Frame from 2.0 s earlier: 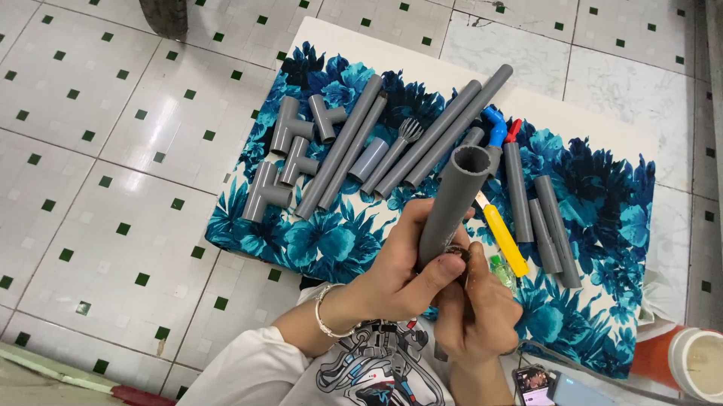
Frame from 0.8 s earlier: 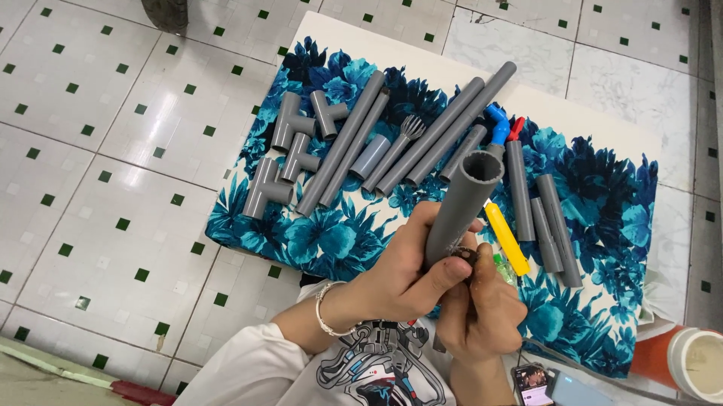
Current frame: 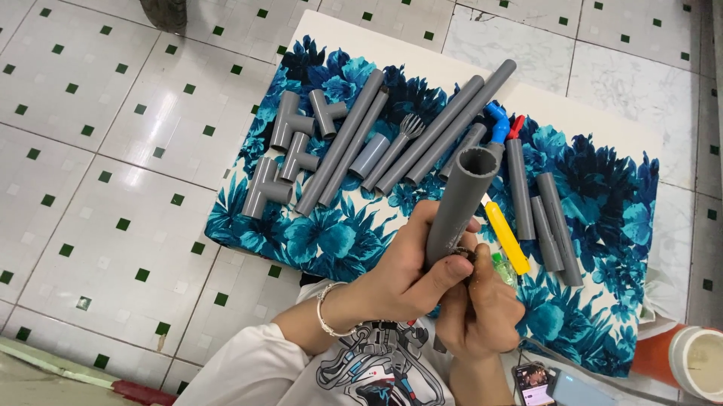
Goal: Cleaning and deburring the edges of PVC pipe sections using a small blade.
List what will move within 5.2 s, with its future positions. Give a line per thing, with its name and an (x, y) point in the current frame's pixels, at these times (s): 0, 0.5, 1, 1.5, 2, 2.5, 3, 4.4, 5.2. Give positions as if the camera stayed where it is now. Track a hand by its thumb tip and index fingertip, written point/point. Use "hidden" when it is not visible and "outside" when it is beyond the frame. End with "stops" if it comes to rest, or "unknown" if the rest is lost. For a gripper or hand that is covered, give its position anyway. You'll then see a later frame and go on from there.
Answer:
short gray PVC pipe: (456, 208) (461, 206) (460, 205) (460, 200) (459, 189) stops
small dark metal blade: (463, 258) (467, 257) (467, 256) (468, 251) (476, 271) (467, 261) (461, 254) stops
left hand: (466, 269)/(470, 222) (469, 266)/(472, 225) (468, 267)/(469, 229) (465, 257)/(468, 229) (437, 253)/(471, 217) (439, 239)/(475, 213) stops
right hand: (459, 271)/(478, 244) (460, 270)/(482, 244) (461, 267)/(481, 241) (461, 262)/(481, 238) (468, 282)/(499, 253) (458, 272)/(486, 241) (455, 264)/(483, 233) (455, 264)/(477, 234) (454, 260)/(483, 229)

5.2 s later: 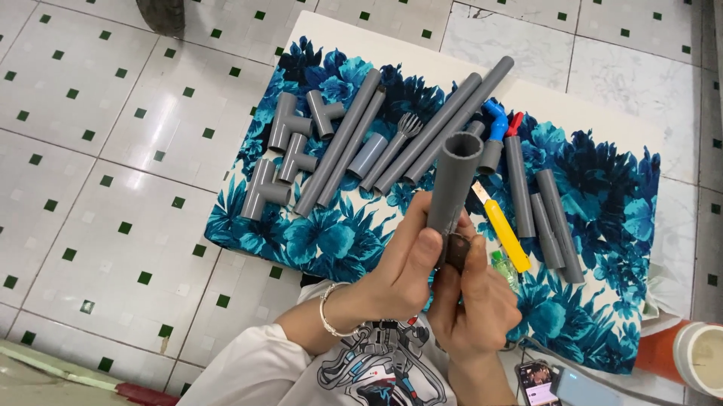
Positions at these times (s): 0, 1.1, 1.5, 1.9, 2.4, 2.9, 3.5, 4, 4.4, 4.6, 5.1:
short gray PVC pipe: (450, 193) (443, 186) (442, 183) (447, 187) (448, 193) (445, 189) (437, 175) (444, 171) (452, 169) (443, 165) (439, 164)
small dark metal blade: (455, 251) (451, 249) (450, 249) (471, 268) (454, 255) (451, 247) (446, 226) (450, 220) (454, 216) (447, 216) (446, 221)
left hand: (436, 239)/(464, 218) (433, 229)/(458, 210) (432, 229)/(458, 210) (431, 226)/(465, 216) (429, 230)/(467, 212) (436, 231)/(455, 206) (431, 219)/(451, 193) (437, 214)/(456, 195) (440, 208)/(457, 193) (436, 209)/(455, 191) (434, 211)/(450, 189)
right hand: (450, 260)/(477, 229) (444, 257)/(465, 228) (451, 258)/(468, 232) (461, 274)/(492, 249) (448, 267)/(473, 237) (445, 256)/(466, 230) (437, 235)/(466, 210) (441, 236)/(473, 208) (438, 231)/(474, 200) (438, 234)/(470, 202) (431, 230)/(468, 206)

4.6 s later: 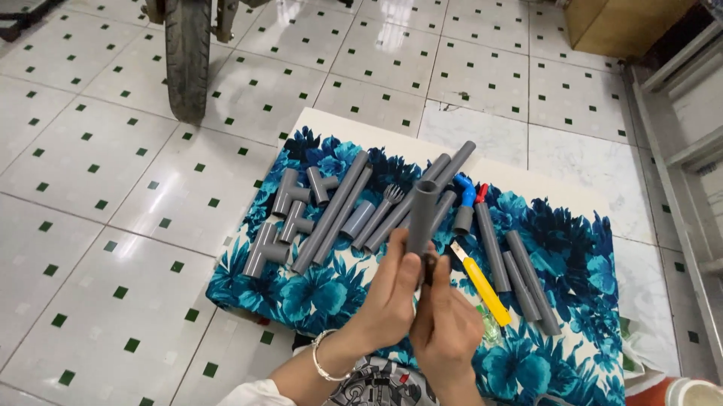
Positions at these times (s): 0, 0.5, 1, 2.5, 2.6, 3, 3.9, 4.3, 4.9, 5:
short gray PVC pipe: (420, 223) (417, 222) (428, 232) (424, 230) (426, 231) (429, 233) (432, 235) (435, 239) (424, 255) (418, 256)
small dark metal blade: (428, 267) (428, 271) (440, 268) (434, 276) (435, 278) (438, 276) (438, 281) (443, 281) (435, 296) (432, 296)
left hand: (416, 258)/(432, 245) (415, 260)/(428, 243) (425, 267)/(433, 254) (420, 265)/(431, 252) (423, 269)/(432, 256) (422, 269)/(431, 253) (424, 272)/(434, 258) (429, 275)/(439, 260) (410, 266)/(445, 249) (412, 263)/(425, 221)
right hand: (423, 284)/(445, 254) (417, 280)/(442, 256) (436, 283)/(455, 255) (429, 286)/(448, 262) (433, 288)/(452, 262) (435, 287)/(454, 261) (436, 292)/(456, 267) (440, 295)/(459, 267) (433, 311)/(450, 278) (429, 311)/(444, 278)

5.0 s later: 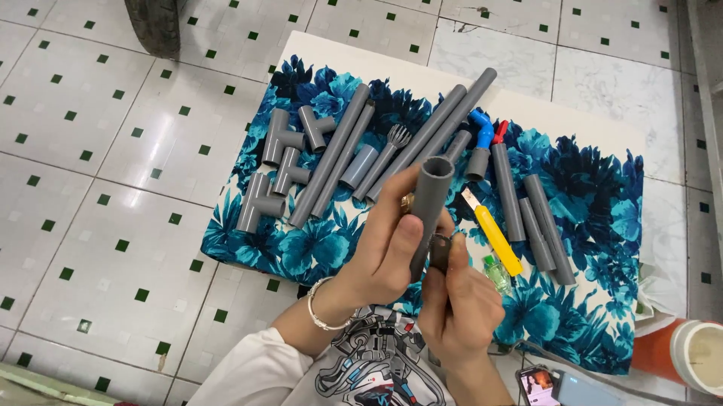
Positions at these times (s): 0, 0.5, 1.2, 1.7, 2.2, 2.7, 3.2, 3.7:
short gray PVC pipe: (426, 212) (421, 216) (419, 218) (407, 222) (409, 222) (417, 209) (416, 197) (398, 219)
small dark metal blade: (439, 253) (434, 259) (432, 262) (440, 275) (430, 269) (429, 256) (419, 232) (414, 225)
left hand: (418, 221)/(435, 169) (414, 214)/(426, 159) (409, 216)/(420, 164) (393, 213)/(403, 157) (392, 210)/(408, 152) (411, 215)/(417, 164) (413, 197)/(430, 151) (391, 198)/(405, 148)
right hand: (436, 267)/(454, 233) (433, 277)/(446, 242) (431, 279)/(443, 243) (434, 285)/(456, 257) (429, 281)/(442, 252) (428, 270)/(442, 239) (419, 261)/(429, 220) (416, 250)/(420, 202)

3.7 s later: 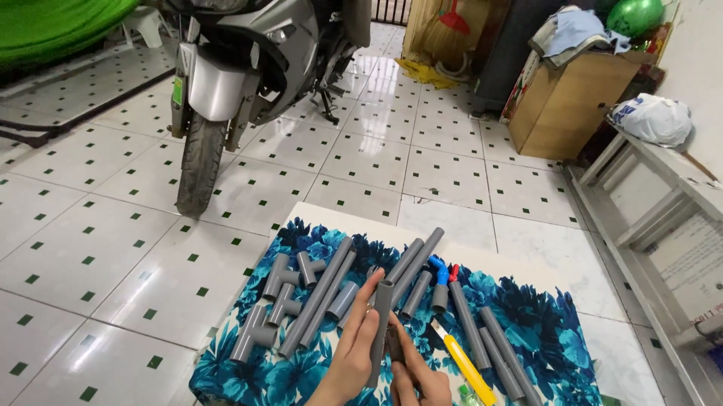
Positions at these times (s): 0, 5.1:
short gray PVC pipe: (380, 329) (404, 330)
small dark metal blade: (394, 343) outside
left hand: (373, 311)/(382, 275) outside
right hand: (397, 368)/(398, 321) (544, 392)/(504, 343)

